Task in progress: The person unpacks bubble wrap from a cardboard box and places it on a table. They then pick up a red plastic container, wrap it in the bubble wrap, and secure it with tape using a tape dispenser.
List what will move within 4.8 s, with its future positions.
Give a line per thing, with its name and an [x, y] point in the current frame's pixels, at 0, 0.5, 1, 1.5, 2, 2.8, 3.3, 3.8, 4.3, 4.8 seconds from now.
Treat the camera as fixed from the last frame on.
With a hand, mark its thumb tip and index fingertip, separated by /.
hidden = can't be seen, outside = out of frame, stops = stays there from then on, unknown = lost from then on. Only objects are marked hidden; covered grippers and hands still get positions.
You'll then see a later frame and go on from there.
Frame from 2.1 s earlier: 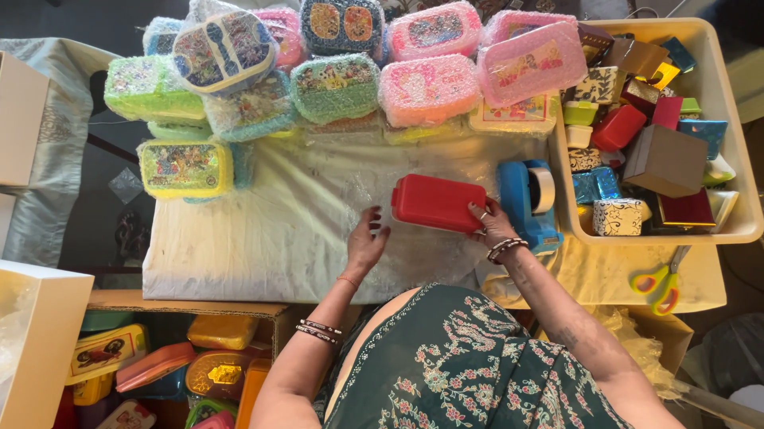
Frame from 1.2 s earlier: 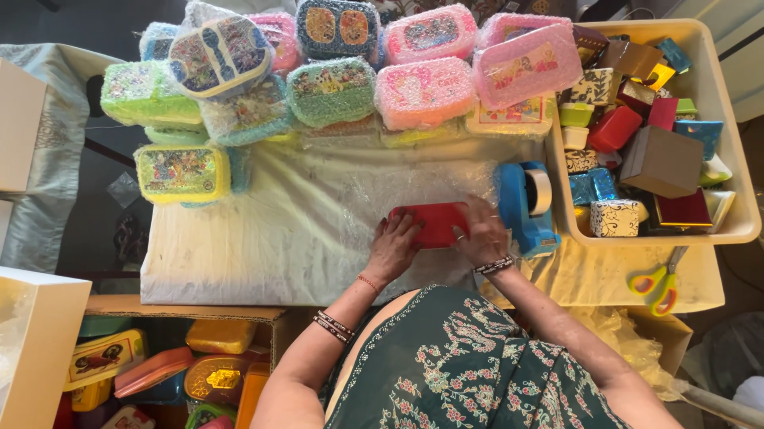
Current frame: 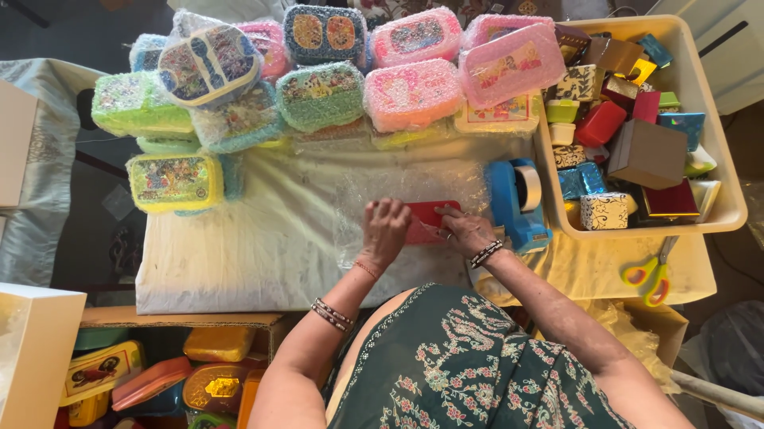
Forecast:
left hand: [408, 214]/[405, 213] [419, 240]/[422, 221] [420, 242]/[421, 224] [415, 226]/[414, 226] [409, 185]/[408, 184] [421, 226]/[430, 216] [417, 243]/[425, 231] [418, 256]/[416, 226] [427, 236]/[427, 228] [429, 238]/[428, 229]
right hand: [442, 233]/[446, 225] [442, 234]/[448, 229] [471, 216]/[473, 210] [445, 243]/[433, 225] [445, 232]/[438, 226] [448, 230]/[436, 221] [442, 229]/[424, 215] [445, 228]/[423, 218] [444, 228]/[439, 203] [465, 193]/[457, 192]

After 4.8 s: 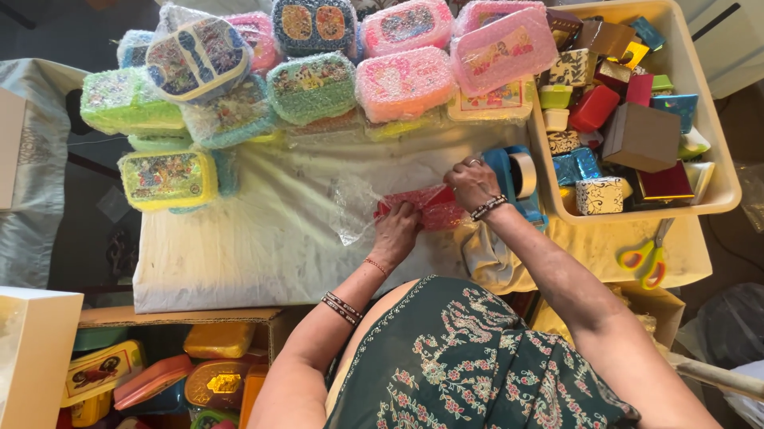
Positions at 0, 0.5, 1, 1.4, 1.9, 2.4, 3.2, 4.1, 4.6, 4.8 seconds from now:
strip of clear tape: hidden hidden hidden hidden hidden hidden [543, 205] [540, 241] [456, 198] [442, 202]
left hand: [421, 228]/[419, 219] [414, 224]/[430, 206] [422, 225]/[442, 192] [437, 217]/[440, 211] [438, 215]/[445, 191] [437, 215]/[446, 205] [438, 217]/[445, 208] [438, 217]/[444, 207] stops
right hand: [455, 182]/[448, 182] [466, 209]/[453, 196] [465, 211]/[455, 205] [459, 208]/[456, 204] [458, 207]/[463, 201] [505, 197]/[507, 194] [555, 208]/[553, 210] [548, 239]/[546, 245] [462, 198]/[458, 202] [445, 198]/[447, 206]

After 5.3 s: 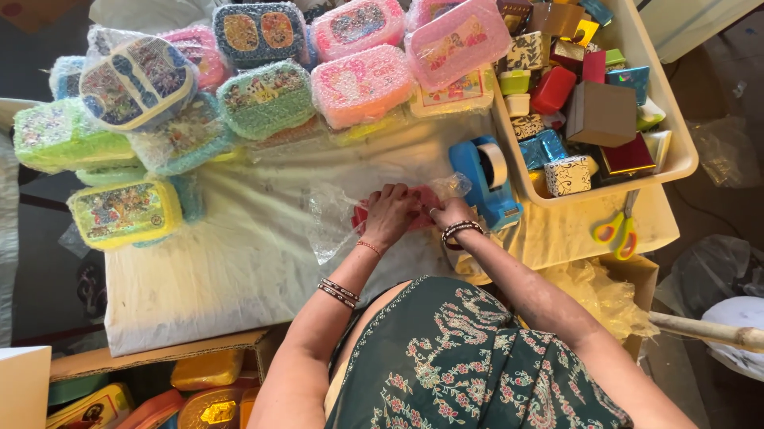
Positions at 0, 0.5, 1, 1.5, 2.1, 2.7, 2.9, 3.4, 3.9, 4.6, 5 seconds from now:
red plastic container: [395, 211] [397, 209] [393, 210] [401, 204] [411, 198] [405, 206] [396, 207] stops
clear bubble wrap sheet: [388, 211] [391, 210] [387, 212] [395, 208] [404, 204] [404, 208] [395, 208] [389, 211] [389, 211] [399, 219] [403, 224]
left hand: [416, 214]/[417, 204] [415, 216]/[417, 199] [383, 230]/[371, 186] [351, 225]/[350, 224] [349, 209]/[332, 191] [389, 223]/[376, 218] [390, 238]/[375, 207] [364, 259]/[362, 229] [387, 284]/[397, 275] [416, 302]/[419, 282] [424, 308]/[404, 281]
right hand: [430, 211]/[437, 219] [444, 224]/[454, 224] [420, 239]/[410, 196] [432, 216]/[408, 181] [417, 242]/[407, 208] [423, 223]/[430, 203] [418, 226]/[417, 210] [442, 238]/[429, 218] [431, 264]/[410, 250] [449, 282]/[428, 271] [444, 287]/[443, 269]

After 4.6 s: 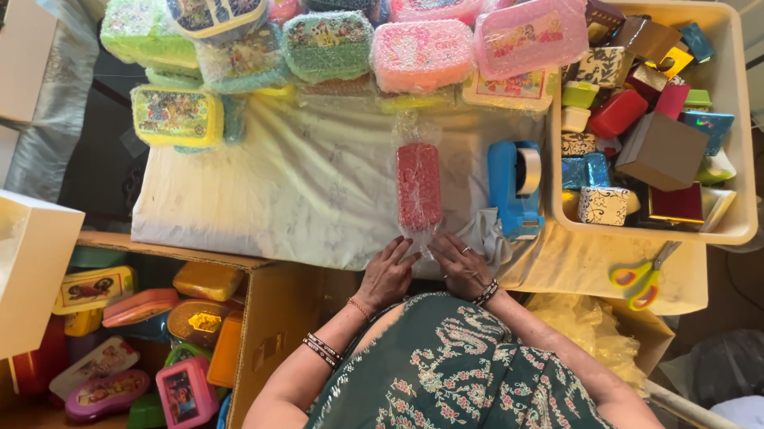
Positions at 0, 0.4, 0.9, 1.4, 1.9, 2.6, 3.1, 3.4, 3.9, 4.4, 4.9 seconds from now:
left hand: [408, 271]/[418, 253] [414, 280]/[403, 248] [409, 283]/[407, 255] [398, 259]/[393, 255] [395, 263]/[393, 258] [410, 279]/[418, 273] [396, 278]/[415, 262] [408, 281]/[430, 255] [411, 274]/[416, 271] [396, 276]/[418, 242] [417, 233]/[415, 227]
right hand: [447, 264]/[430, 246] [440, 266]/[445, 249] [443, 254]/[452, 253] [452, 255]/[425, 274] [435, 257]/[442, 255] [442, 272]/[444, 266] [429, 279]/[427, 272] [429, 286]/[426, 273] [445, 277]/[433, 252] [440, 270]/[422, 256] [437, 229]/[435, 216]

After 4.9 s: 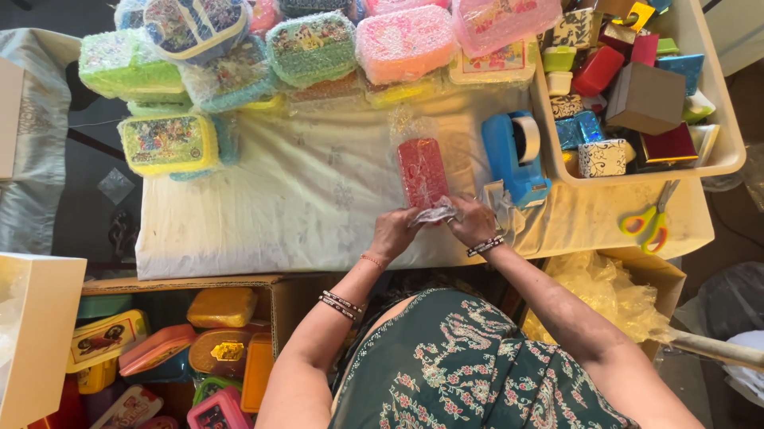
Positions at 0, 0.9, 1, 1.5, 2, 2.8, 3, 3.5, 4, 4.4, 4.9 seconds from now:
red plastic container: [423, 176] [418, 168] [420, 169] [421, 182] [421, 182] [425, 176] [426, 171] [420, 167] [420, 161] [421, 164] [420, 167]
left hand: [426, 221]/[422, 216] [420, 213]/[417, 194] [420, 221]/[418, 208] [427, 238]/[426, 224] [415, 249]/[428, 243] [437, 227]/[424, 204] [431, 210]/[420, 205] [424, 193]/[411, 181] [421, 191]/[418, 170] [425, 189]/[390, 163] [432, 187]/[387, 171]
right hand: [444, 214]/[440, 201] [444, 200]/[446, 185] [448, 211]/[443, 197] [442, 241]/[432, 236] [458, 251]/[440, 246] [441, 215]/[440, 208] [440, 207]/[448, 203] [437, 192]/[450, 193] [440, 191]/[449, 178] [437, 200]/[434, 175] [438, 200]/[449, 162]

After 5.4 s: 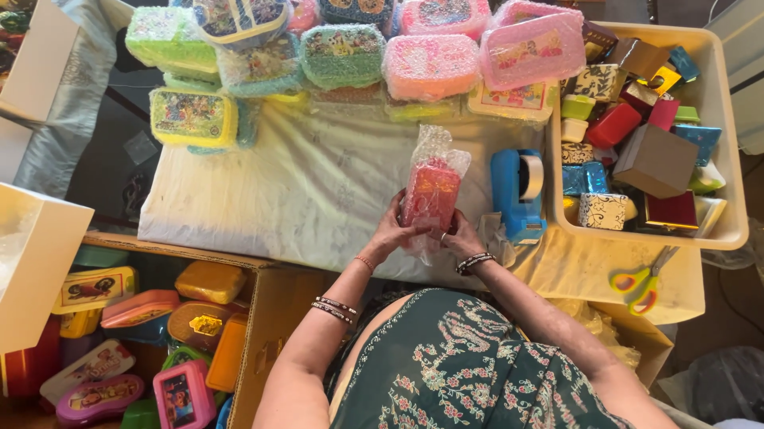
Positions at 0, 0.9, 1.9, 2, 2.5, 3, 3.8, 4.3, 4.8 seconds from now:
red plastic container: [430, 200] [416, 207] stops
clear bubble wrap sheet: [431, 194] [417, 202] stops
strip of clear tape: hidden hidden hidden hidden [532, 205] [542, 215] [529, 240] [533, 237] [539, 254]
left hand: [427, 228]/[406, 188] [409, 221]/[391, 193] [409, 233]/[410, 220] stops
right hand: [430, 230]/[440, 208] [437, 233]/[436, 216] [526, 215]/[525, 213] [541, 217]/[543, 217] [529, 213]/[537, 220] [559, 232]/[552, 234] [530, 240]/[528, 249] [534, 238]/[530, 249] [536, 264]/[537, 269]

